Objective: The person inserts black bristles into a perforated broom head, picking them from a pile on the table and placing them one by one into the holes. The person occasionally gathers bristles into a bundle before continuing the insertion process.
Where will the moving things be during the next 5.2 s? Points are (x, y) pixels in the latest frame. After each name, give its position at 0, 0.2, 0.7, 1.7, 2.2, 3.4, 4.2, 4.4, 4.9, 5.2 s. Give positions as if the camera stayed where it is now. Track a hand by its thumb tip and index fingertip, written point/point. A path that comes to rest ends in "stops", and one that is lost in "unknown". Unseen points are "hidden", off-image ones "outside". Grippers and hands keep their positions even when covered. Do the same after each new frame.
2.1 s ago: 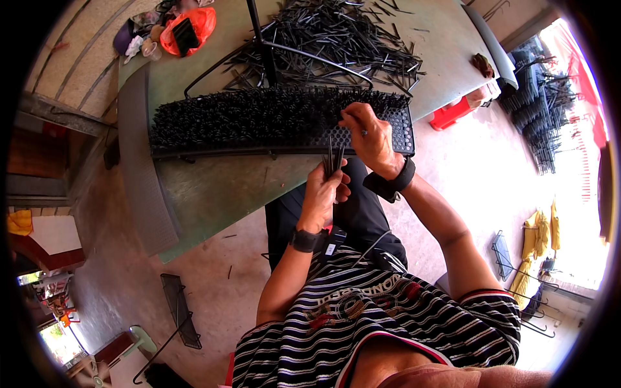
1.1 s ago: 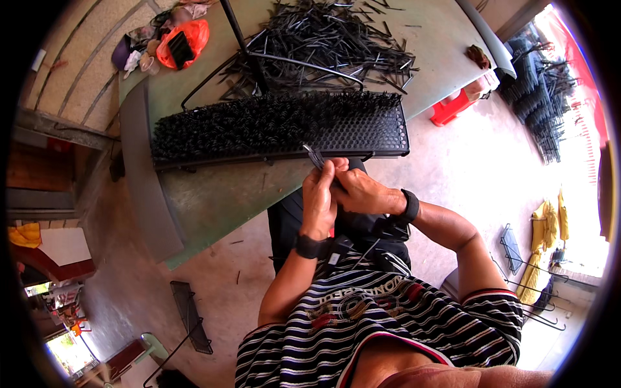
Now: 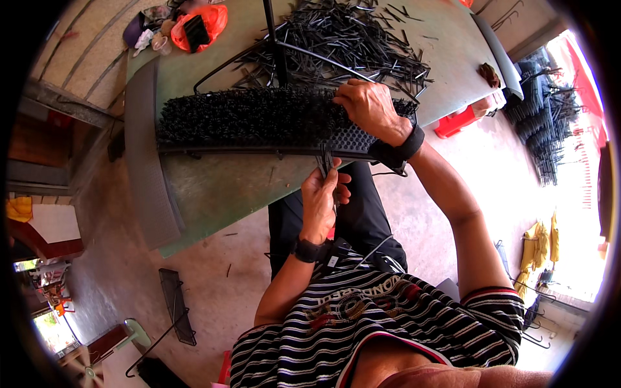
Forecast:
right hand: (338, 100)/(343, 98) (337, 99)/(352, 98) (342, 99)/(345, 100) (339, 96)/(351, 95) (356, 120)/(358, 113) (359, 112)/(358, 108) (358, 115)/(362, 107) (349, 123)/(352, 119) (361, 141)/(360, 143) (368, 122)/(372, 114)

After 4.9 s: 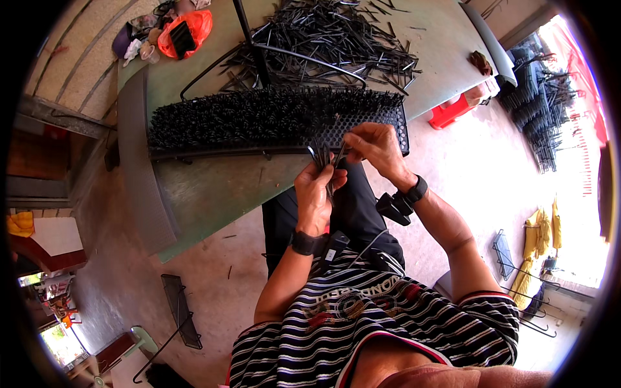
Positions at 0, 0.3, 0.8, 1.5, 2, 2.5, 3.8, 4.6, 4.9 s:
bundle of black bristles: (323, 162) (318, 166) (316, 168) (313, 169) (297, 176) (301, 177) (327, 164) (312, 164) (322, 167)
left hand: (331, 163)/(332, 158) (325, 166)/(326, 160) (323, 166)/(323, 163) (319, 165)/(317, 161) (307, 171)/(303, 166) (312, 168)/(308, 165) (331, 170)/(332, 161) (318, 170)/(318, 163) (325, 169)/(324, 160)
right hand: (348, 136)/(347, 138) (353, 117)/(357, 108) (333, 126)/(336, 119) (328, 150)/(327, 144) (324, 128)/(324, 118) (320, 139)/(321, 128) (334, 132)/(335, 131) (331, 126)/(332, 120) (331, 140)/(332, 136)

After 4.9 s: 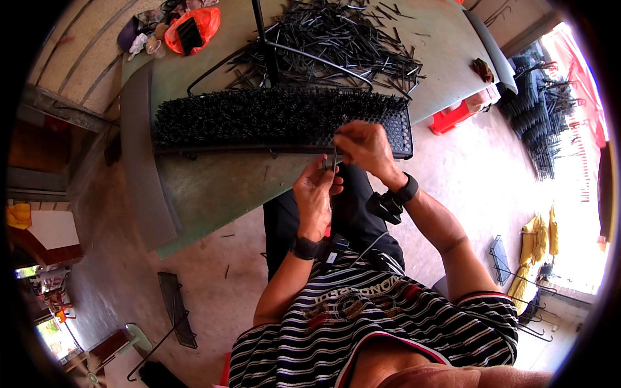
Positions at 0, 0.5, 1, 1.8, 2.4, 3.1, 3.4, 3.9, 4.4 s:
bundle of black bristles: (328, 167) (318, 171) (331, 168) (327, 174) (308, 176) (333, 170) hidden hidden hidden
left hand: (330, 169)/(330, 160) (320, 171)/(320, 161) (331, 171)/(331, 162) (326, 180)/(327, 170) (305, 188)/(304, 180) (327, 184)/(329, 175) (326, 181)/(328, 172) (323, 181)/(325, 173) (337, 176)/(337, 169)
right hand: (338, 140)/(338, 137) (337, 127)/(338, 118) (335, 143)/(339, 146) (344, 125)/(344, 135) (351, 122)/(355, 115) (340, 146)/(336, 145) (347, 129)/(347, 123) (327, 142)/(324, 136) (396, 87)/(399, 70)

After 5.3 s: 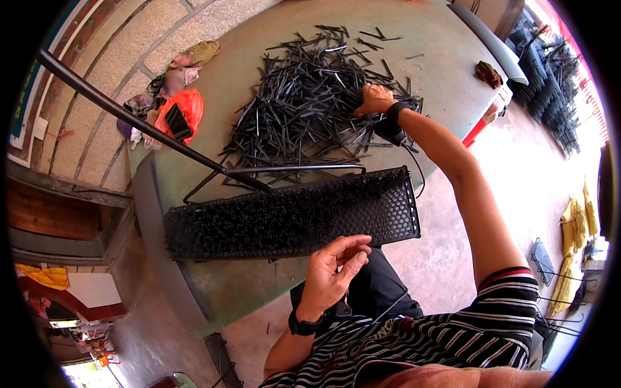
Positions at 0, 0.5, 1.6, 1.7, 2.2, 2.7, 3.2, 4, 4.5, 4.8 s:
bundle of black bristles: hidden hidden hidden hidden hidden (320, 80) (322, 84) (317, 87) (255, 249) (246, 268)
left hand: (365, 255)/(367, 238) (380, 223)/(386, 208) (387, 150)/(380, 133) (379, 119)/(375, 123) (311, 63)/(338, 58) (296, 62)/(317, 60) (296, 68)/(297, 72) (326, 73)/(331, 79) (274, 247)/(268, 242) (242, 269)/(252, 257)
right hand: (354, 117)/(367, 94) (356, 116)/(369, 98) (359, 73)/(361, 70) (359, 69)/(362, 65) (334, 82)/(333, 74) (326, 95)/(310, 72) (346, 99)/(337, 79) (415, 134)/(405, 101) (276, 307)/(280, 249) (237, 298)/(248, 236)

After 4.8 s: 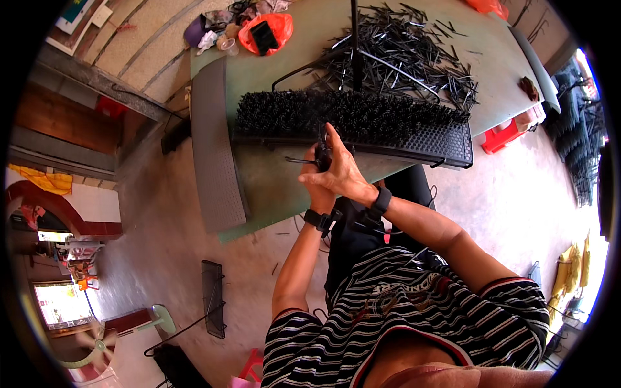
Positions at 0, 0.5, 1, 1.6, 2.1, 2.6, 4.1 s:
bundle of black bristles: (321, 155) (312, 162) (302, 172) (279, 170) (282, 178) stops
left hand: (316, 156)/(326, 149) (321, 162)/(305, 153) (309, 167)/(294, 158) (290, 162)/(271, 157) (273, 165)/(271, 167) (285, 162)/(274, 159) (287, 163)/(267, 161)
right hand: (303, 182)/(333, 125) (300, 162)/(302, 155) (293, 180)/(292, 165) (303, 159)/(301, 145) (302, 189)/(300, 157) (314, 157)/(307, 156) (319, 182)/(323, 177)

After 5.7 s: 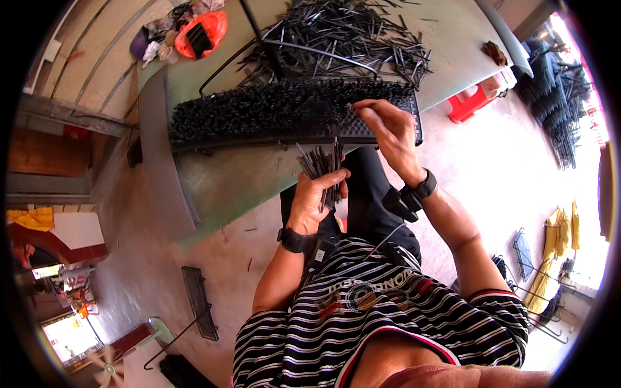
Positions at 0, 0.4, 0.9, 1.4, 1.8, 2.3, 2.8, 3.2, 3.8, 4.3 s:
bundle of black bristles: (323, 171) (343, 152) (350, 147) (351, 151) (353, 147) (354, 145) (360, 148) (372, 154) (360, 153) (362, 152)
left hand: (342, 172)/(340, 159) (354, 148)/(353, 141) (370, 150)/(366, 145) (372, 154)/(364, 146) (375, 149)/(366, 140) (374, 148)/(368, 144) (380, 153)/(375, 148) (390, 161)/(386, 155) (380, 155)/(373, 142) (378, 152)/(373, 140)
right hand: (366, 114)/(359, 110) (371, 177)/(372, 148) (393, 112)/(391, 110) (386, 94)/(388, 87) (373, 132)/(373, 134) (401, 94)/(404, 88) (383, 103)/(386, 101) (405, 86)/(401, 92) (420, 83)/(420, 83) (426, 88)/(422, 92)

